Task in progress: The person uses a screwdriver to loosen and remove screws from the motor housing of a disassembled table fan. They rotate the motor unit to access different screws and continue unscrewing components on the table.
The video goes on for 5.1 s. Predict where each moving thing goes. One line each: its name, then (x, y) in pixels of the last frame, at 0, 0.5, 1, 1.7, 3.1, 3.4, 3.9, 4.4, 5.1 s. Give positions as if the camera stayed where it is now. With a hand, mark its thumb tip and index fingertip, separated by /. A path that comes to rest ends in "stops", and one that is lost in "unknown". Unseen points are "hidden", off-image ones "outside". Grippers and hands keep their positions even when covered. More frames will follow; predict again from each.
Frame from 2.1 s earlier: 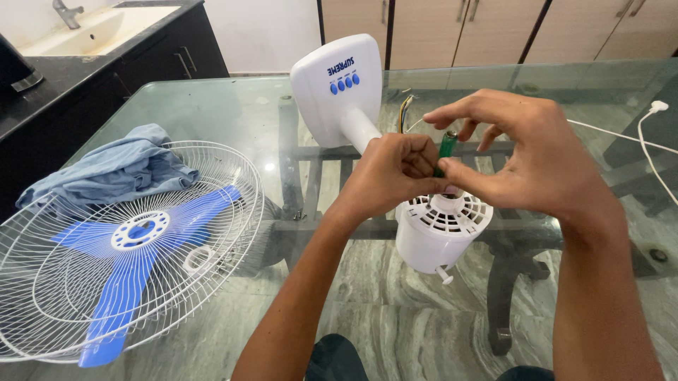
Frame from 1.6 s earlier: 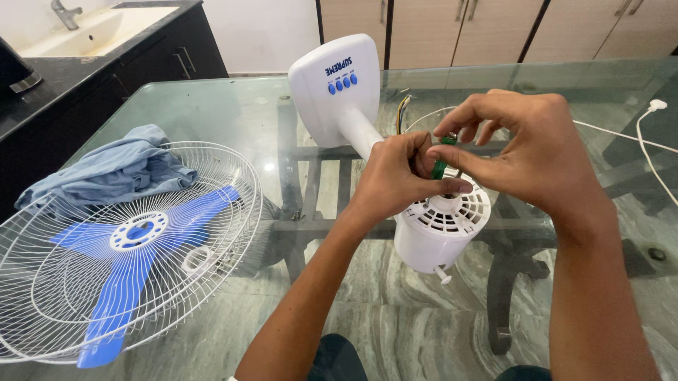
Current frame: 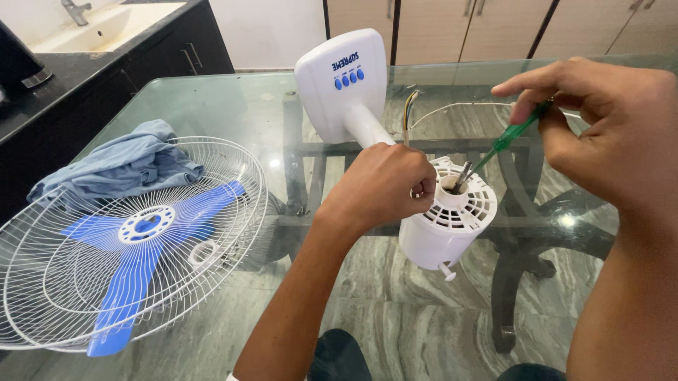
green-handled screwdriver: (500, 144) (500, 144) (501, 144) (492, 148) (500, 145) (500, 145) (503, 144) (487, 152) (465, 163)
left hand: (420, 194)/(419, 192) (421, 198)/(428, 194) (399, 171)/(401, 166) (296, 209)/(301, 207) (288, 215)/(299, 201) (290, 215)/(300, 203) (288, 214)/(299, 200) (329, 205)/(333, 189) (423, 264)/(403, 193)
right hand: (556, 109)/(507, 87) (554, 115)/(506, 90) (555, 109)/(506, 87) (542, 115)/(494, 99) (545, 105)/(507, 97) (551, 106)/(506, 97) (553, 105)/(510, 96) (520, 131)/(481, 112) (461, 173)/(435, 150)

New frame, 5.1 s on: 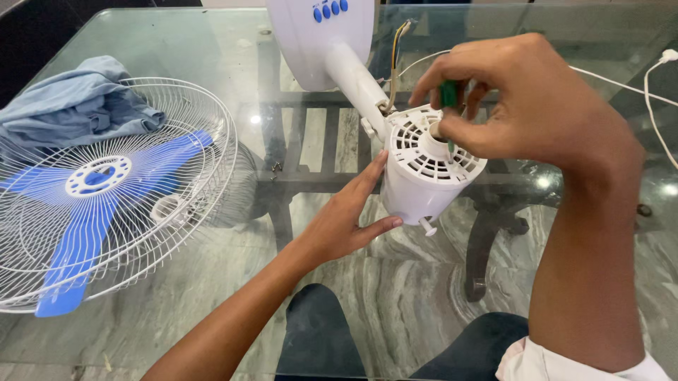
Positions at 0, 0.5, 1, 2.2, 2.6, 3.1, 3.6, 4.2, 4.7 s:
white table fan body with motor housing: (427, 167) (435, 166) (435, 166) (444, 191) (441, 187) (447, 189) (461, 196) (475, 191) (463, 184)
green-handled screwdriver: (449, 111) (447, 78) (474, 73) (511, 90) (511, 173) (507, 209) (543, 203) (559, 197) (520, 217)
left hand: (401, 224)/(383, 149) (405, 225)/(383, 152) (417, 196)/(388, 156) (430, 250)/(397, 171) (432, 245)/(393, 157) (433, 247)/(396, 159) (419, 215)/(410, 154) (410, 191)/(389, 136) (459, 257)/(421, 150)
right hand: (444, 123)/(417, 96) (439, 95)/(423, 30) (457, 84)/(444, 61) (461, 104)/(469, 84) (497, 196)/(481, 115) (448, 227)/(484, 140) (500, 224)/(501, 157) (521, 213)/(522, 158) (446, 210)/(494, 160)

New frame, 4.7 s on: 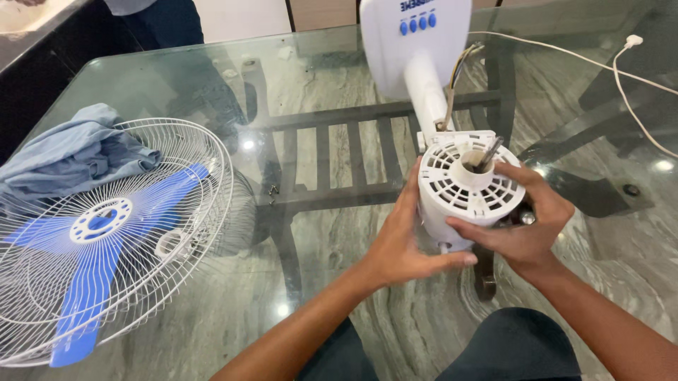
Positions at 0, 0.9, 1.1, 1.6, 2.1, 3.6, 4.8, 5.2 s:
white table fan body with motor housing: (466, 190) (401, 183) (389, 178) (382, 177) (384, 178) (389, 185) (402, 174) (403, 176)
green-handled screwdriver: (524, 217) (458, 135) (450, 131) (474, 148) (482, 160) (442, 181) (492, 156) (479, 146)
left hand: (470, 263)/(420, 160) (394, 222)/(391, 165) (375, 195)/(375, 156) (344, 151)/(377, 156) (350, 150)/(377, 157) (350, 154)/(351, 150) (416, 211)/(364, 151) (413, 201)/(351, 133)
right hand: (450, 216)/(493, 163) (444, 155)/(437, 110) (436, 148)/(431, 108) (483, 187)/(458, 143) (465, 198)/(461, 149) (427, 180)/(405, 166) (448, 163)/(457, 148) (442, 187)/(460, 131)

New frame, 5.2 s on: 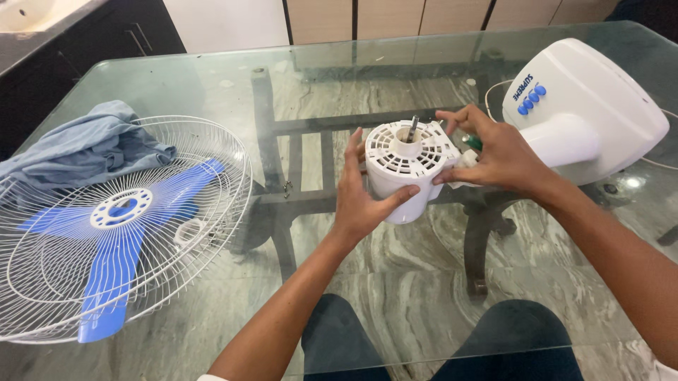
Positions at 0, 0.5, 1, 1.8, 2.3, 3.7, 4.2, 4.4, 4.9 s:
white table fan body with motor housing: (406, 169) (406, 168) (407, 169) (406, 168) (413, 169) (421, 181) (412, 186) stops
green-handled screwdriver: (474, 142) (467, 129) (469, 129) (518, 126) (523, 174) (528, 165) (511, 187) (497, 211) (469, 232)
left hand: (416, 191)/(358, 130) (415, 202)/(379, 134) (417, 200)/(378, 134) (416, 202)/(376, 130) (422, 205)/(379, 133) (412, 220)/(395, 144) (401, 217)/(396, 146) (402, 209)/(394, 140) (405, 209)/(398, 141)
right hand: (441, 180)/(456, 129) (445, 181)/(427, 105) (445, 182)/(428, 107) (492, 109)/(478, 107) (516, 127)/(487, 132) (504, 143)/(480, 147) (485, 163)/(471, 161) (454, 192)/(458, 179) (426, 207)/(429, 195)

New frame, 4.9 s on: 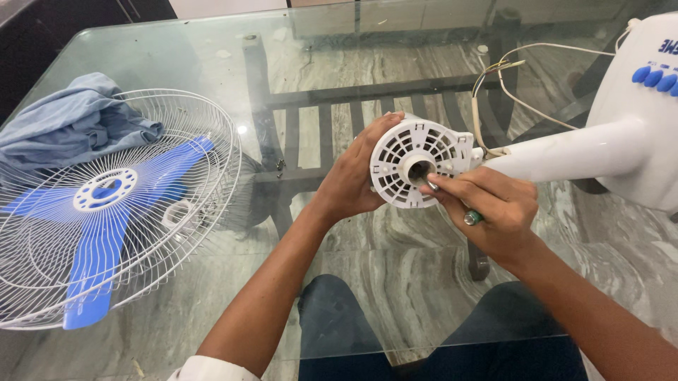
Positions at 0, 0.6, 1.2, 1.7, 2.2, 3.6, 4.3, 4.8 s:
white table fan body with motor housing: (417, 163) (420, 162) (418, 159) (420, 158) (417, 156) (418, 149) stops
green-handled screwdriver: (474, 217) (472, 217) (465, 208) (464, 188) (460, 200) (527, 173) (502, 167) (481, 169)
right hand: (428, 190)/(431, 177) (427, 181)/(432, 171) (421, 179)/(428, 167) (427, 162)/(429, 149) (422, 171)/(425, 158) (505, 143)/(467, 140) (488, 121)/(448, 137) (461, 128)/(427, 125)

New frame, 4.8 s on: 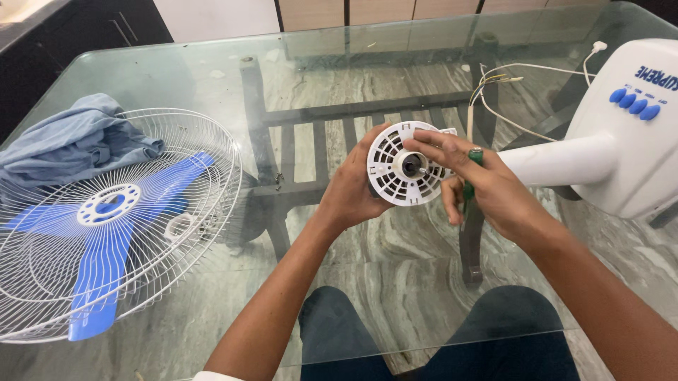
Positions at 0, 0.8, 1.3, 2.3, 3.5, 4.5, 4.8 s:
white table fan body with motor housing: (410, 163) (412, 161) (414, 162) (410, 155) (410, 164) (409, 151) (396, 155)
green-handled screwdriver: (471, 178) (488, 210) (455, 195) (477, 150) (457, 138) (495, 149) (515, 146)
left hand: (407, 196)/(387, 123) (407, 195)/(388, 122) (409, 195)/(390, 123) (415, 192)/(381, 121) (417, 196)/(383, 126) (417, 187)/(384, 122) (410, 184)/(374, 131)
right hand: (451, 140)/(420, 138) (469, 172)/(435, 174) (422, 180)/(429, 156) (434, 143)/(433, 134) (424, 120)/(450, 137) (467, 120)/(480, 126) (500, 115)/(500, 131)

